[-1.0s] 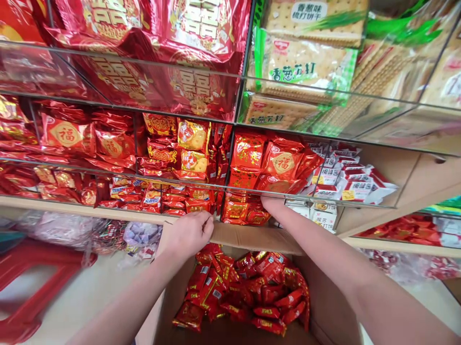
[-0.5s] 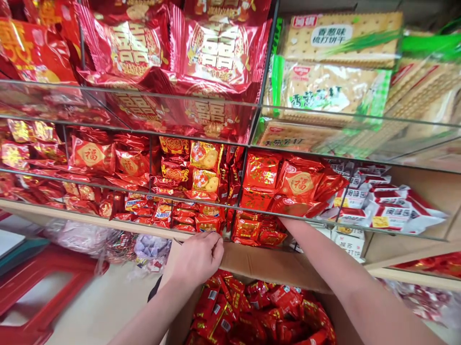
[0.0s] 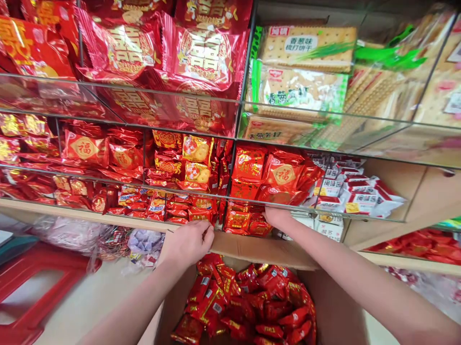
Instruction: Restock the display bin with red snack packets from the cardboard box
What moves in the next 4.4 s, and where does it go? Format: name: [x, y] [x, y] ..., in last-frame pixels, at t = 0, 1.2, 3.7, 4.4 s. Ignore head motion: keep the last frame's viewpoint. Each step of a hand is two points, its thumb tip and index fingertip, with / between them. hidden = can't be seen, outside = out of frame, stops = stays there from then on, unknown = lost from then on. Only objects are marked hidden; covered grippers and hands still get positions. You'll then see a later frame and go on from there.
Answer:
left hand: [211, 228]/[208, 235] [240, 291]/[237, 256] [205, 230]/[205, 233] [208, 227]/[208, 230]

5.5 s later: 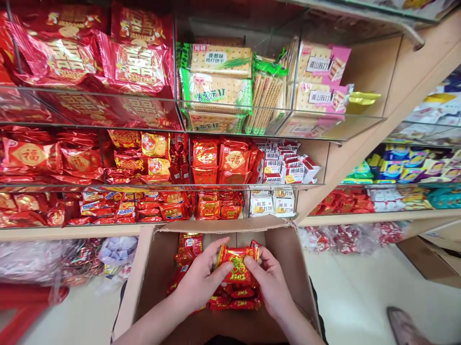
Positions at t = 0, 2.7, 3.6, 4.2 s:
red and gold snack packet: hidden hidden [236, 253] [232, 262]
left hand: [234, 263]/[231, 241] [182, 219]/[178, 227] [233, 259]/[217, 225] [221, 261]/[214, 232]
right hand: [246, 260]/[246, 256] [247, 261]/[244, 247] [256, 267]/[255, 245] [247, 260]/[248, 241]

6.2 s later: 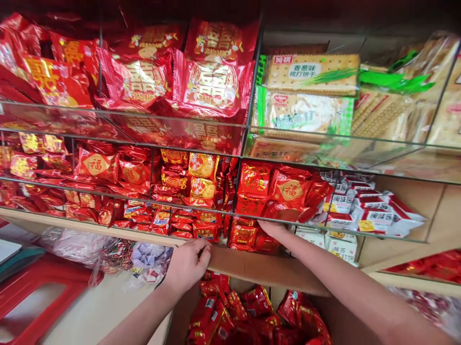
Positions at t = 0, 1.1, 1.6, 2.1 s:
red and gold snack packet: hidden [261, 307] outside outside
left hand: [207, 248]/[210, 253] [211, 246]/[212, 249] outside/[259, 328] outside/[262, 319]

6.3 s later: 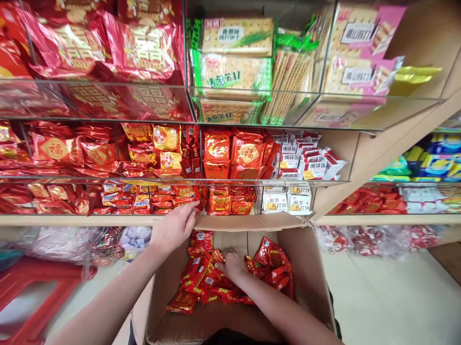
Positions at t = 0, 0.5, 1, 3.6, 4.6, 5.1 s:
red and gold snack packet: hidden hidden hidden hidden [240, 258] [235, 275]
left hand: [194, 214]/[199, 205] [217, 263]/[220, 254] [222, 258]/[227, 263] [186, 213]/[185, 220] [211, 259]/[216, 247] [228, 284]/[234, 274]
right hand: [219, 262]/[219, 259] [242, 269]/[250, 277] [244, 281]/[248, 260] [224, 190]/[225, 186] [252, 256]/[250, 253] [241, 271]/[237, 262]

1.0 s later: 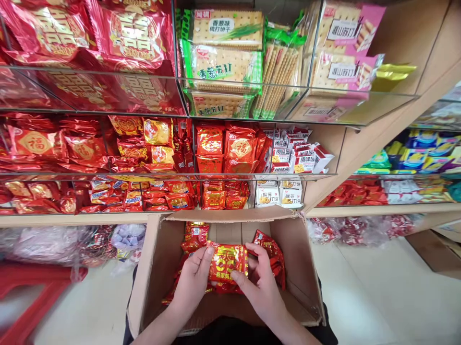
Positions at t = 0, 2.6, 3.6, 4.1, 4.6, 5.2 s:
red and gold snack packet: hidden hidden [233, 251] [229, 267] [237, 255] [227, 192]
red and gold snack packet: hidden hidden hidden hidden [210, 249] [181, 205]
left hand: [215, 250]/[221, 255] [179, 209]/[178, 215] [204, 251]/[210, 240] [222, 276]/[228, 266] [217, 249]/[218, 242] [178, 199]/[176, 197]
right hand: [236, 271]/[241, 251] [217, 185]/[218, 181] [245, 248]/[243, 245] [235, 262]/[231, 255] [247, 251]/[246, 240] [227, 183]/[230, 178]

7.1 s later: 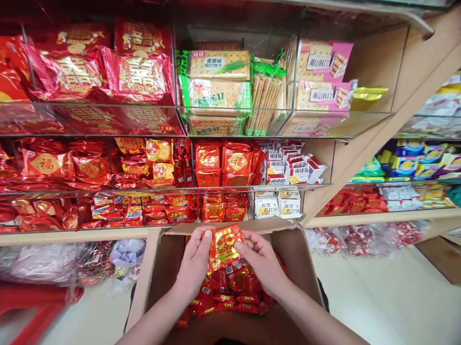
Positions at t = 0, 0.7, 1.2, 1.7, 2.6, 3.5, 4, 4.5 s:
red and gold snack packet: [225, 247] [223, 222] [220, 200] hidden hidden hidden hidden hidden
red and gold snack packet: hidden hidden hidden hidden hidden hidden [209, 286] [225, 277]
left hand: [212, 232]/[214, 229] [223, 217]/[218, 215] [185, 216]/[187, 214] [183, 218]/[184, 218] [183, 218]/[185, 218] [186, 219]/[186, 218] [184, 221]/[189, 214] [215, 255]/[216, 271]
right hand: [238, 241]/[235, 236] [229, 226]/[233, 220] [227, 198]/[227, 194] [219, 196]/[219, 193] [208, 196]/[213, 195] [195, 319]/[202, 297] [214, 291]/[208, 286] [233, 265]/[229, 270]

